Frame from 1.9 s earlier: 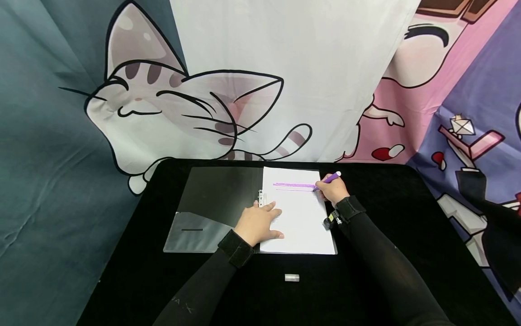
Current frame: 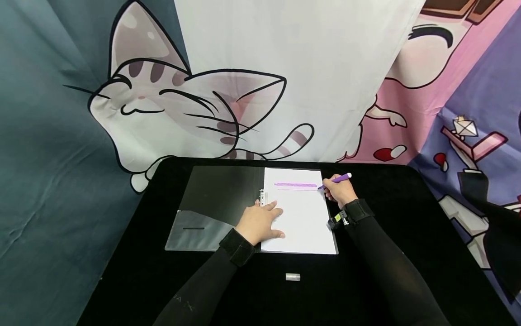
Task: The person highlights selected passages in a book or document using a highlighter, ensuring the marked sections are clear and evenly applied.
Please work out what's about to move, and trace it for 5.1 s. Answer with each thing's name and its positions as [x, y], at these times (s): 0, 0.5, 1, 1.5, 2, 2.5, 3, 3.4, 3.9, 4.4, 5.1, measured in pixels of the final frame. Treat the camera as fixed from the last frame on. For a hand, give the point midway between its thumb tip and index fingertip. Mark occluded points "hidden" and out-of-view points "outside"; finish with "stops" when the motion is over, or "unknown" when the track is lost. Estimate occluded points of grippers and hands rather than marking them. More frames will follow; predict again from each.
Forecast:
purple highlighter: [337, 180] [307, 176] [288, 178] [287, 178] [288, 178] [288, 178] [289, 178] stops
right hand: [319, 185] [292, 181] [273, 183] [273, 184] [273, 184] [273, 185] [275, 184] [273, 185] [274, 185] stops

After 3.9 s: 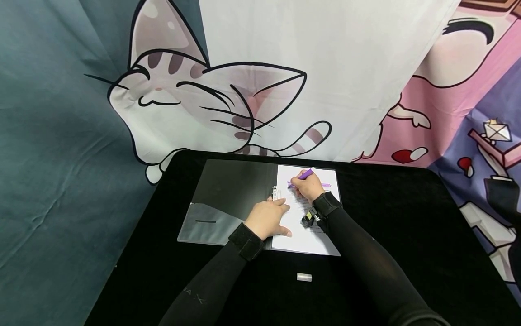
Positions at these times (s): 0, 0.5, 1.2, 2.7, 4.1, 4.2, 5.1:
purple highlighter: [304, 177] [304, 177] [306, 177] [311, 177] [314, 178] stops
right hand: [287, 183] [288, 183] [291, 183] [295, 183] [299, 184] stops

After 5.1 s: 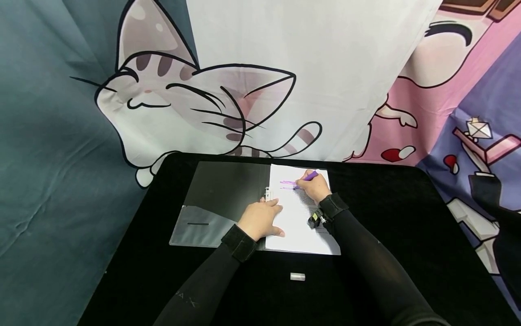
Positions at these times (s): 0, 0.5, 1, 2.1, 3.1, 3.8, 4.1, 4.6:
purple highlighter: [309, 178] [311, 178] [312, 179] [315, 178] [319, 178] [321, 179] stops
right hand: [293, 184] [295, 184] [296, 184] [299, 185] [302, 185] [304, 185] stops

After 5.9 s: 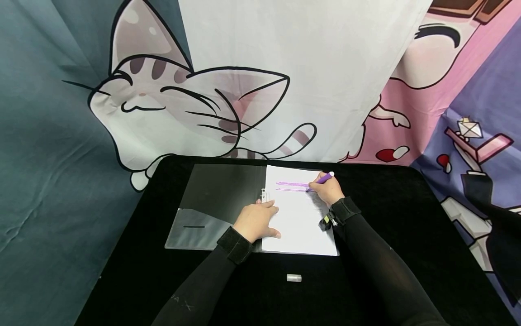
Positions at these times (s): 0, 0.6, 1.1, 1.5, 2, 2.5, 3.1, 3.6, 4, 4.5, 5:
purple highlighter: [323, 180] [325, 180] [326, 180] [327, 180] [330, 180] [330, 181] [332, 181] [333, 181] [336, 181] [336, 181] [308, 177]
right hand: [306, 187] [308, 187] [309, 187] [311, 187] [313, 188] [315, 187] [316, 187] [317, 187] [318, 187] [318, 185] [292, 178]

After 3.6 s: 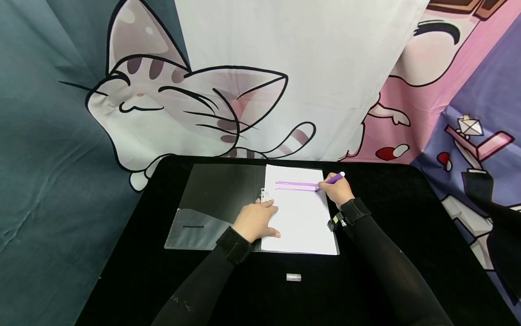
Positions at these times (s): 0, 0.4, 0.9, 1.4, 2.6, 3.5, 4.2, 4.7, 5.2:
purple highlighter: [333, 180] [335, 180] [336, 180] [307, 176] [289, 179] [290, 180] [292, 179] stops
right hand: [316, 187] [318, 187] [318, 184] [291, 178] [274, 185] [276, 185] [279, 185] stops

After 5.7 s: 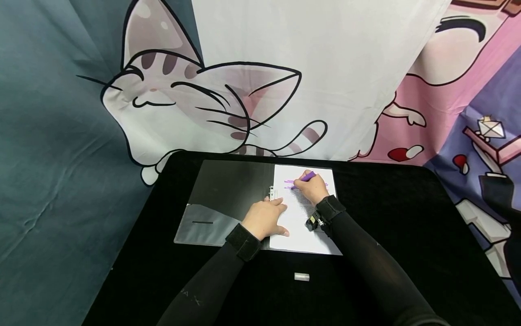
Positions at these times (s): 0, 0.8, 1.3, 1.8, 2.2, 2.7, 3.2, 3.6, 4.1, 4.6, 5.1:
purple highlighter: [306, 178] [308, 179] [309, 179] [311, 179] [312, 178] [314, 179] [315, 179] stops
right hand: [292, 184] [293, 184] [295, 184] [296, 185] [298, 185] [299, 185] [301, 186] stops

